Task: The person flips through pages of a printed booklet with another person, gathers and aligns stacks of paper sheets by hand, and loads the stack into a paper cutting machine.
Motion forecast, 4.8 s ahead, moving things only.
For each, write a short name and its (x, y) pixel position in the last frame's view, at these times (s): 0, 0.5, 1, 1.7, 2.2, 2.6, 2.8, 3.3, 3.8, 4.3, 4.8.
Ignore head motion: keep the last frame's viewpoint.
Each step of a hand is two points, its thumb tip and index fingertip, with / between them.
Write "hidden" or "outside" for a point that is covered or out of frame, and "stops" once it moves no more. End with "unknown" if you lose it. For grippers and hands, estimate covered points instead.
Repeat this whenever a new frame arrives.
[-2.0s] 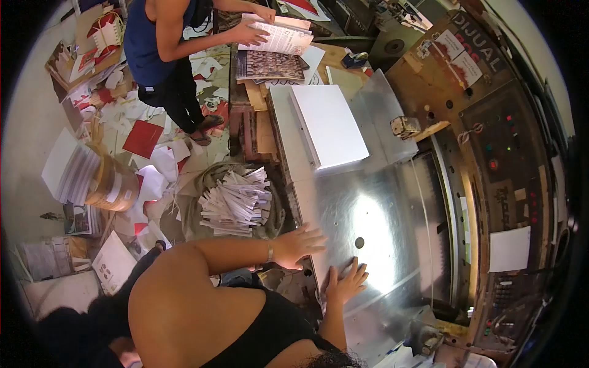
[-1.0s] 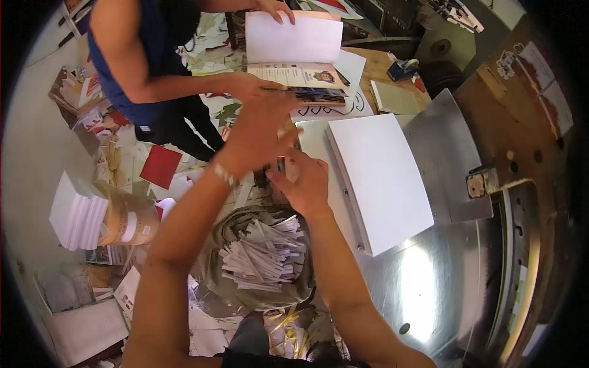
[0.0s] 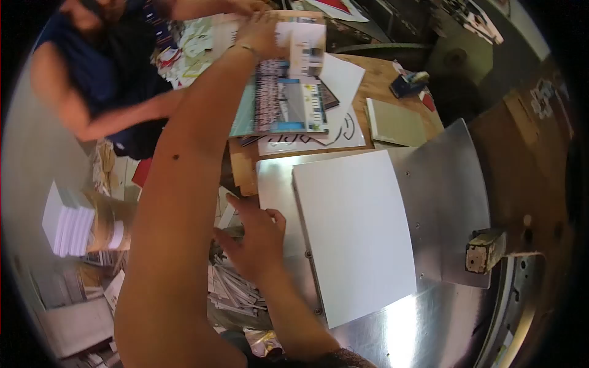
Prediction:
printed photo booklet: (279, 70) (276, 78) (271, 81) (261, 80) (268, 81) (266, 82) (264, 82) (265, 84) (269, 85) (271, 80) (265, 77)
left hand: (281, 48)/(278, 14) (279, 78)/(282, 37) (288, 64)/(285, 47) (276, 124)/(270, 103) (301, 120)/(321, 99) (305, 121)/(313, 116) (276, 120)/(279, 115) (235, 108)/(237, 107) (230, 87)/(233, 65) (270, 51)/(260, 29) (297, 91)/(309, 73)
right hand: (217, 232)/(233, 197) (216, 231)/(232, 197) (216, 230)/(232, 198) (215, 230)/(228, 208) (219, 223)/(242, 186) (221, 224)/(243, 189) (218, 226)/(236, 193) (216, 226)/(235, 194) stops

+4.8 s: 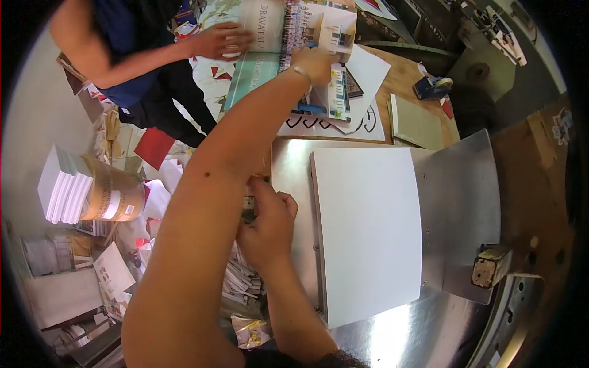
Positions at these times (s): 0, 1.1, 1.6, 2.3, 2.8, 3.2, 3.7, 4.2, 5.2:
printed photo booklet: (290, 56) (293, 58) (297, 57) stops
left hand: (323, 75)/(336, 59) (264, 129)/(261, 116) (324, 107)/(345, 101) (313, 117)/(316, 97) (309, 130)/(312, 118) (306, 108)/(306, 91) (291, 43)/(290, 43) (317, 47)/(326, 18) (263, 28)/(252, 1)
right hand: (227, 210)/(246, 176) (225, 200)/(235, 186) (235, 192)/(245, 178) (246, 190)/(254, 175) (259, 187)/(260, 176) (255, 188)/(258, 175) (251, 190)/(255, 175) (253, 187)/(256, 173) (248, 189)/(250, 175)

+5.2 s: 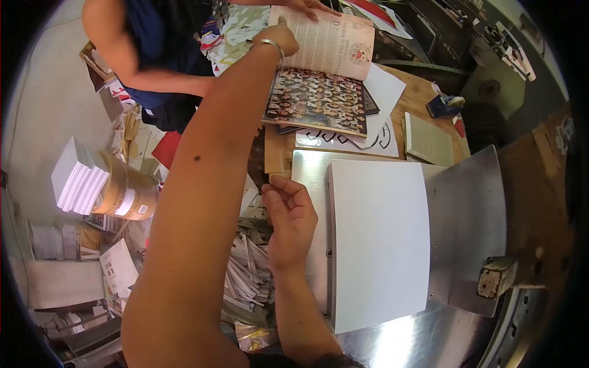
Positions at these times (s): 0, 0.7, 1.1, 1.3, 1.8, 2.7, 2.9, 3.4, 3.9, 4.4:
left hand: (287, 44)/(277, 17) (266, 213)/(262, 188) (287, 199)/(285, 183) (339, 130)/(347, 102) (353, 111)/(359, 82) (316, 134)/(321, 126) (314, 136)/(318, 130) (317, 137)/(318, 131) (339, 96)/(326, 71) (339, 97)/(324, 72)
right hand: (270, 192)/(272, 180) (283, 191)/(284, 180) (303, 196)/(305, 186) (304, 198)/(306, 189) (306, 195)/(308, 187) (303, 195)/(303, 186) (301, 194)/(300, 186) (294, 194)/(295, 184) (301, 193)/(303, 182) (303, 192)/(305, 181)

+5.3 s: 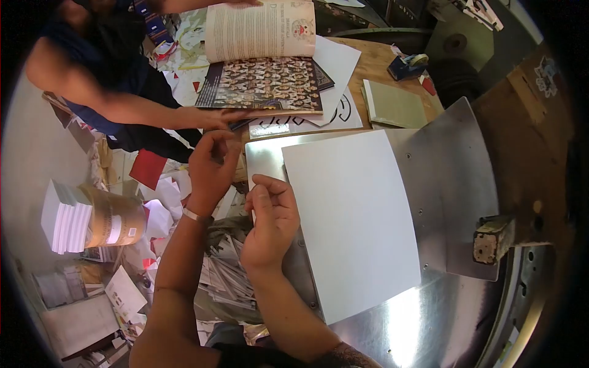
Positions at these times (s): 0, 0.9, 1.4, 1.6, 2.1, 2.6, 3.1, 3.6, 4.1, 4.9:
left hand: (236, 144)/(230, 139) (305, 104)/(310, 90) (301, 104)/(301, 96) (287, 119)/(288, 105) (281, 143)/(278, 129) (282, 143)/(279, 132) (231, 124)/(194, 127) (212, 125)/(201, 117) (213, 121)/(202, 113) (303, 114)/(313, 97)
right hand: (256, 189)/(255, 179) (264, 187)/(263, 178) (256, 188)/(254, 180) (262, 186)/(258, 178) (248, 188)/(245, 182) (244, 189)/(240, 184) (264, 181)/(260, 175) (255, 182)/(252, 176) stops

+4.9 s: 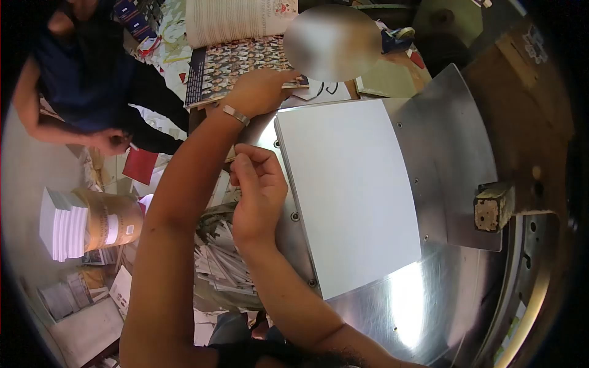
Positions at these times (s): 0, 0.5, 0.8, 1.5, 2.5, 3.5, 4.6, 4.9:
left hand: (288, 88)/(297, 71) (248, 148)/(250, 123) (256, 145)/(260, 124) (269, 151)/(269, 125) (272, 143)/(263, 111) (271, 137)/(267, 109) stops
right hand: (237, 158)/(237, 149) (246, 157)/(242, 152) (249, 156)/(245, 150) (226, 167)/(230, 159) (256, 124)/(262, 89) (183, 228)/(182, 201) (186, 221)/(184, 197) (185, 222)/(181, 196)

